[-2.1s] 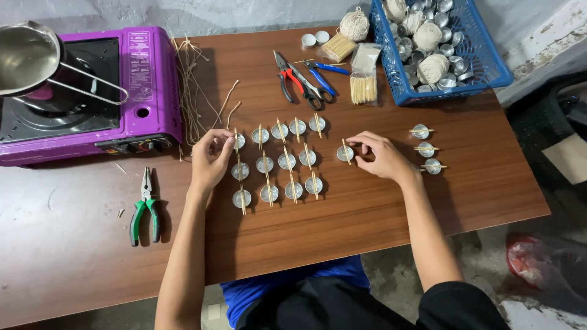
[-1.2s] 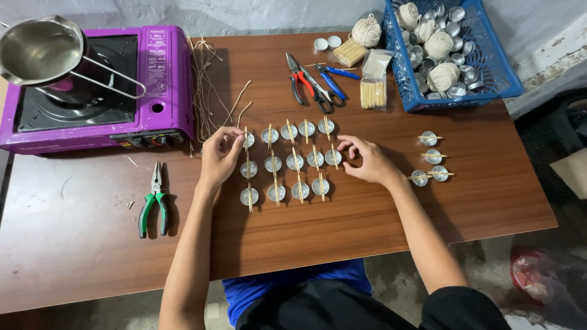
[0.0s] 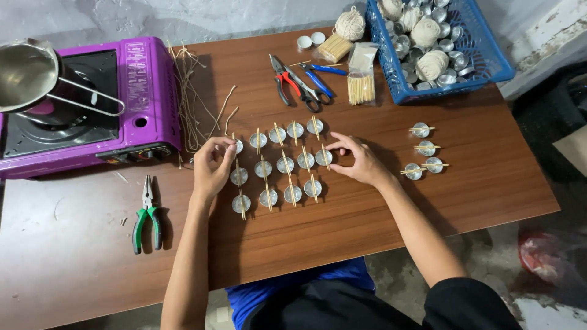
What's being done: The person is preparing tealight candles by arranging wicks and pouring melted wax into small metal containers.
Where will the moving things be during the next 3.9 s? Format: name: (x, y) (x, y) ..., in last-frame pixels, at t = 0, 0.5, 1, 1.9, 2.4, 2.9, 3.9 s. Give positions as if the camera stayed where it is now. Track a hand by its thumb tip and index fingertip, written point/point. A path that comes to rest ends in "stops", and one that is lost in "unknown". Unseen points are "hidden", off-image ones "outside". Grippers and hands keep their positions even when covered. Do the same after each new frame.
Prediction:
tealight tin with wick sticks: (413, 171) (413, 171) (414, 171) (364, 176) (340, 181) (334, 185) (332, 188)
left hand: (235, 145)/(234, 144) (243, 148)/(244, 146) (373, 226)/(368, 221) (327, 226)/(323, 220) (201, 150)/(198, 147) (207, 154)/(202, 151) (207, 155)/(203, 151)
right hand: (331, 168)/(330, 134) (341, 168)/(338, 138) (420, 186)/(419, 162) (367, 188)/(364, 169) (338, 193)/(341, 173) (348, 193)/(342, 172) (343, 194)/(334, 181)

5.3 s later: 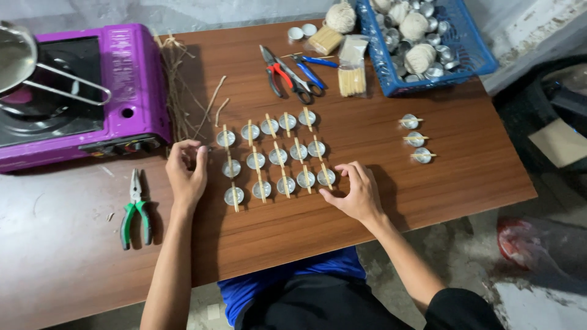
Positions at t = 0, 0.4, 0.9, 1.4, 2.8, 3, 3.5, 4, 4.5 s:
tealight tin with wick sticks: (423, 155) (423, 155) (424, 159) (421, 161) (350, 167) (349, 166) (347, 168) stops
left hand: (202, 148)/(197, 144) (255, 146)/(250, 143) (313, 163)/(314, 153) (324, 178)/(319, 169) (206, 138)/(207, 136) stops
right hand: (324, 191)/(337, 171) (423, 167)/(453, 149) (418, 170)/(434, 151) (415, 172)/(427, 157) (353, 182)/(357, 161) (353, 179)/(355, 159) (354, 178)/(352, 163) stops

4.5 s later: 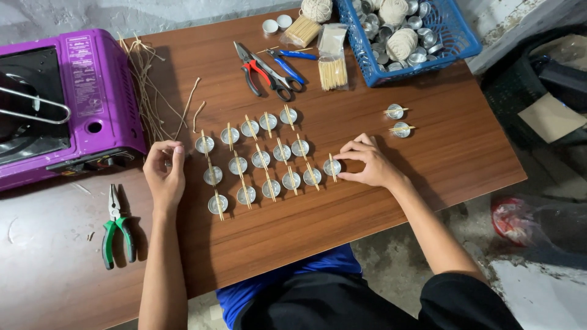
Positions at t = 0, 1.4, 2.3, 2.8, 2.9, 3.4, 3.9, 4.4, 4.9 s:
tealight tin with wick sticks: (401, 129) (388, 138) (339, 133) (325, 138) stops
tealight tin with wick sticks: (395, 112) (395, 112) (395, 112) (395, 112) (395, 112) (395, 112) (395, 112) (393, 110) (367, 113)
left hand: (179, 145)/(179, 144) (255, 157)/(254, 151) (218, 143)/(223, 135) (198, 154)/(198, 145) (188, 151)/(188, 143) (185, 150)/(184, 146) (267, 132)/(260, 117) (335, 123)/(328, 110) (289, 123)/(286, 111)
right hand: (339, 176)/(335, 161) (388, 149)/(393, 132) (346, 145)/(339, 125) (336, 147)/(321, 132) (337, 148)/(318, 125) (334, 145)/(333, 133) (405, 126)/(411, 100) (393, 119)/(395, 99) (365, 121)/(369, 103)

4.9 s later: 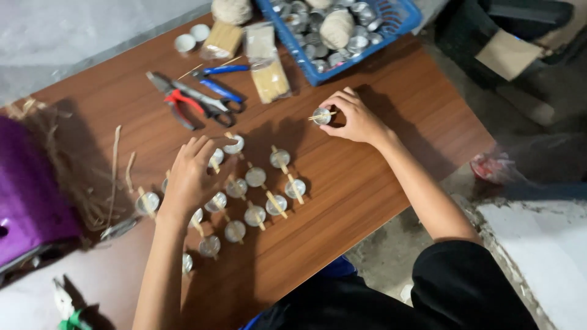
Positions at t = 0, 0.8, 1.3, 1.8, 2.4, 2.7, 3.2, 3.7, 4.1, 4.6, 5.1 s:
tealight tin with wick sticks: (322, 116) (271, 123) (268, 124) stops
small metal nail clipper: (118, 229) (115, 232) (120, 230) (119, 231) (122, 230) (125, 220) (130, 205) (121, 225) (115, 174) (129, 130) (129, 131)
left hand: (235, 162)/(227, 151) (126, 229)/(119, 226) (115, 238)/(111, 236) (111, 238)/(109, 236) (116, 236)/(115, 235) (141, 208)/(127, 201) (122, 216)/(121, 207) (116, 238)/(104, 230) (110, 188)/(91, 178) (137, 143)/(118, 150) (8, 263)/(35, 271)
right hand: (321, 128)/(320, 108) (280, 136)/(265, 119) (280, 130)/(259, 125) (280, 128)/(252, 126) (274, 103)/(260, 93) (269, 97)/(258, 90) (267, 94)/(252, 85) (266, 96)/(253, 85) (267, 94)/(255, 82) (267, 93)/(257, 80) (262, 94)/(244, 80)

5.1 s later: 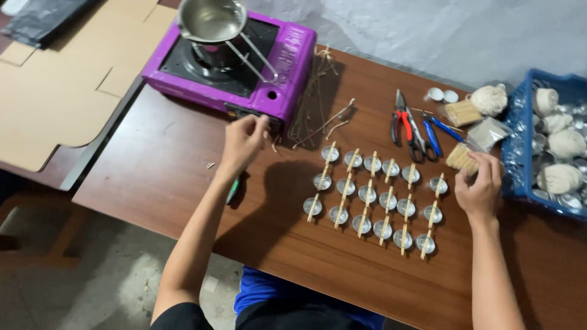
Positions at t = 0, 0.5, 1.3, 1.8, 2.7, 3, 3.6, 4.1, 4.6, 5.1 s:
steel wax melting pot with wire handle: (212, 18) (212, 18) (211, 21) (210, 12) outside (385, 43) (457, 127) (505, 207) (509, 238) (503, 240)
left hand: (267, 119)/(268, 135) (246, 56)/(244, 73) (234, 50)/(243, 67) (230, 43)/(240, 60) (343, 50)/(343, 74) (405, 96)/(396, 115) (473, 182)/(455, 189) (506, 265)/(482, 264) (499, 289)/(476, 287) (493, 291)/(472, 285)
right hand: (467, 171)/(469, 153) (280, 56)/(282, 60) (247, 45)/(248, 64) (246, 39)/(245, 57) (357, 42)/(363, 69) (408, 86)/(404, 105) (466, 173)/(456, 180) (500, 254)/(484, 259) (492, 282)/(478, 280) (489, 282)/(475, 279)

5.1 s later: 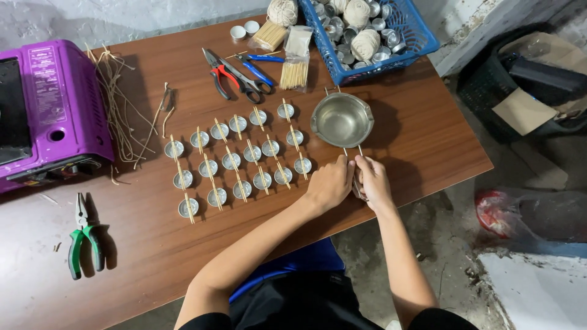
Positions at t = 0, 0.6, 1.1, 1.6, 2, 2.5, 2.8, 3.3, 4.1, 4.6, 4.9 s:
steel wax melting pot with wire handle: (342, 120) (341, 121) (334, 114) (249, 87) (186, 89) (174, 100) (174, 106) (173, 107) (174, 106) (177, 104) (175, 113)
left hand: (353, 164)/(345, 171) (269, 165)/(265, 170) (133, 153)/(137, 145) (108, 156)/(126, 139) (92, 155)/(121, 137) (96, 156)/(123, 139) (97, 155)/(124, 140) (102, 153)/(125, 140) stops
right hand: (359, 158)/(352, 163) (351, 160)/(346, 158) (344, 150)/(354, 154) (277, 126)/(289, 125) (226, 115)/(231, 112) (213, 120)/(219, 115) (215, 125)/(219, 121) (215, 126)/(220, 122) (217, 126)/(221, 122) (216, 123)/(223, 119) (218, 129)/(223, 124)

